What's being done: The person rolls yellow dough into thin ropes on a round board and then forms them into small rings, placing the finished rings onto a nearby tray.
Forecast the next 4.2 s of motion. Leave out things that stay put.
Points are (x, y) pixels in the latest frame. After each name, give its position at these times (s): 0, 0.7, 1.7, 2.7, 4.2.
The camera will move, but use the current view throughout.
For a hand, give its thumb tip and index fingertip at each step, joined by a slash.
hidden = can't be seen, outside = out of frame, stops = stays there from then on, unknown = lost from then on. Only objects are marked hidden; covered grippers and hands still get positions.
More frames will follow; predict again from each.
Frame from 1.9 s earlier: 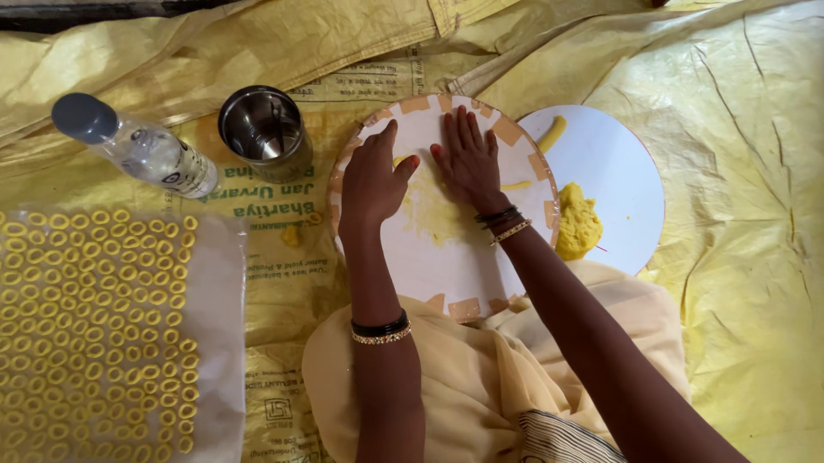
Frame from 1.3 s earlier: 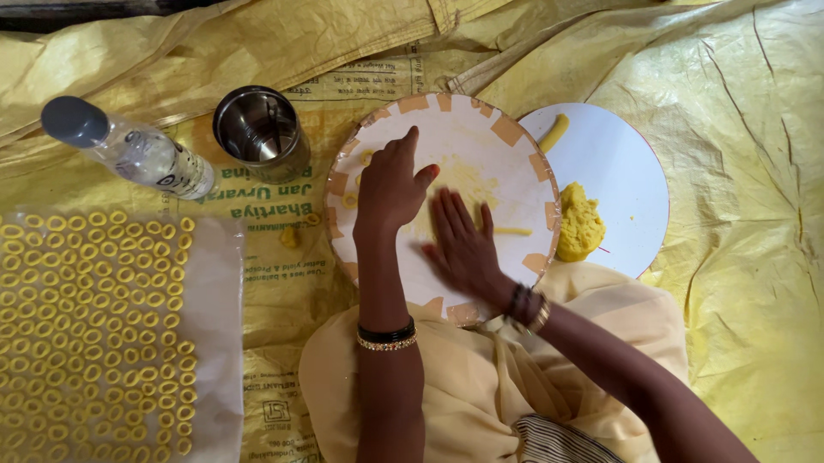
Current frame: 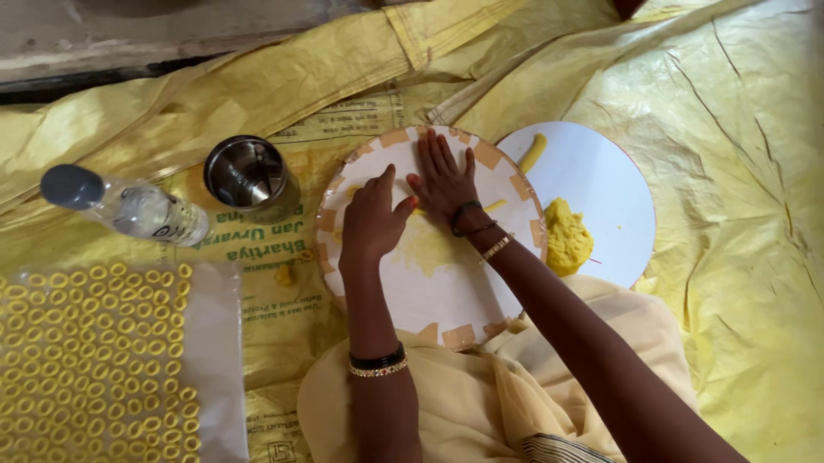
thin yellow dough rope: (487, 208) (456, 257) (456, 257) (463, 247) (456, 242)
left hand: (414, 199)/(388, 165) (435, 172)/(407, 155) (506, 279)/(569, 275) (360, 166)/(359, 155) (362, 171)/(368, 163)
right hand: (409, 181)/(421, 140) (462, 206)/(460, 184) (474, 129)/(466, 115) (426, 242)/(433, 200) (460, 234)/(459, 195)

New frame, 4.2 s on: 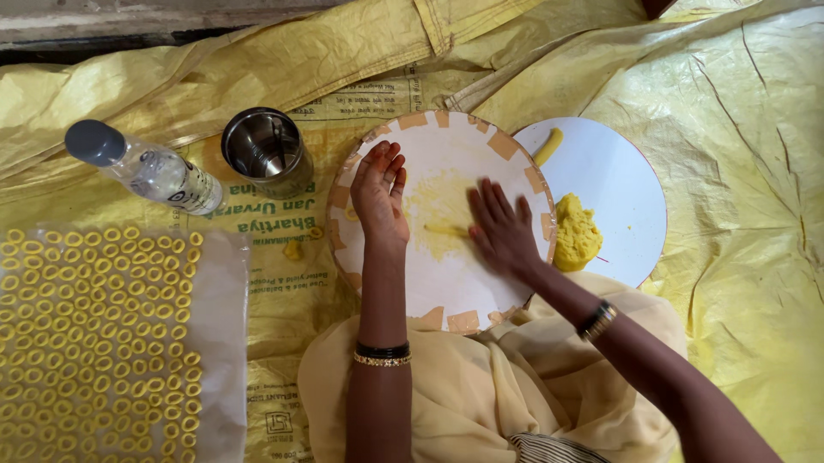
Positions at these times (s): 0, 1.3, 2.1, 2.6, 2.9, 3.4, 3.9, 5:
thin yellow dough rope: (466, 231) (464, 201) (464, 210) (430, 195) stops
small yellow dough ring: (397, 177) (397, 177) (397, 177) (397, 182) (395, 174) (388, 156) (389, 157) (417, 156)
left hand: (378, 154)/(384, 146) (362, 158)/(366, 149) (343, 160)/(348, 149) (318, 163)/(320, 152) (320, 161)/(323, 150) (325, 158)/(327, 146) (328, 153)/(330, 145) (410, 158)/(410, 151)
right hand: (470, 225)/(472, 186) (455, 161)/(463, 125) (460, 181)/(464, 146) (410, 182)/(402, 170) (404, 171)/(401, 164) (413, 151)/(406, 139) (393, 162)/(393, 154) (422, 163)/(421, 153)

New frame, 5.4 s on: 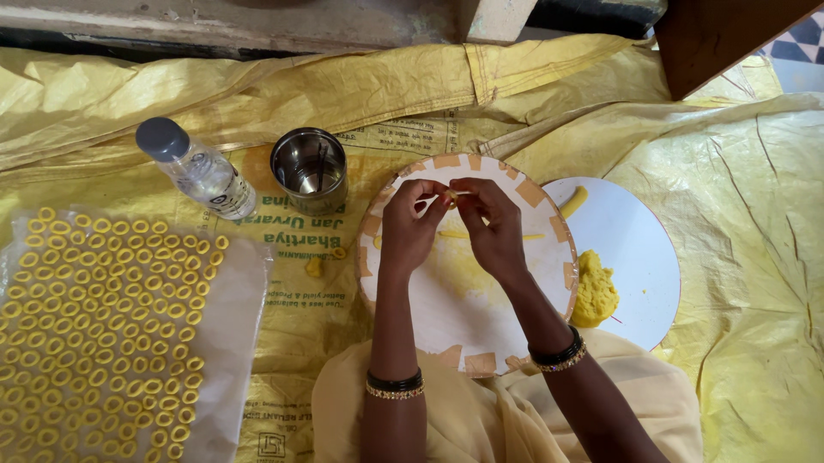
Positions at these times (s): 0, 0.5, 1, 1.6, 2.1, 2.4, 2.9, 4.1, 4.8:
small yellow dough ring: (452, 195) (453, 197) (457, 195) (456, 196) (457, 197) (460, 192) (460, 199) (425, 185) (412, 180)
left hand: (448, 196)/(443, 193) (442, 187)/(447, 186) (448, 194)/(450, 191) (452, 199)/(451, 193) (453, 202)/(450, 197) (453, 203)/(455, 195) (450, 198)/(450, 190) (371, 181)/(365, 167) (369, 179)/(368, 167)
right hand: (461, 199)/(456, 186) (460, 199)/(467, 183) (462, 198)/(469, 183) (467, 199)/(464, 185) (465, 199)/(464, 188) (468, 198)/(467, 186) (480, 197)/(476, 187) (420, 191)/(420, 178) (413, 210)/(410, 203)

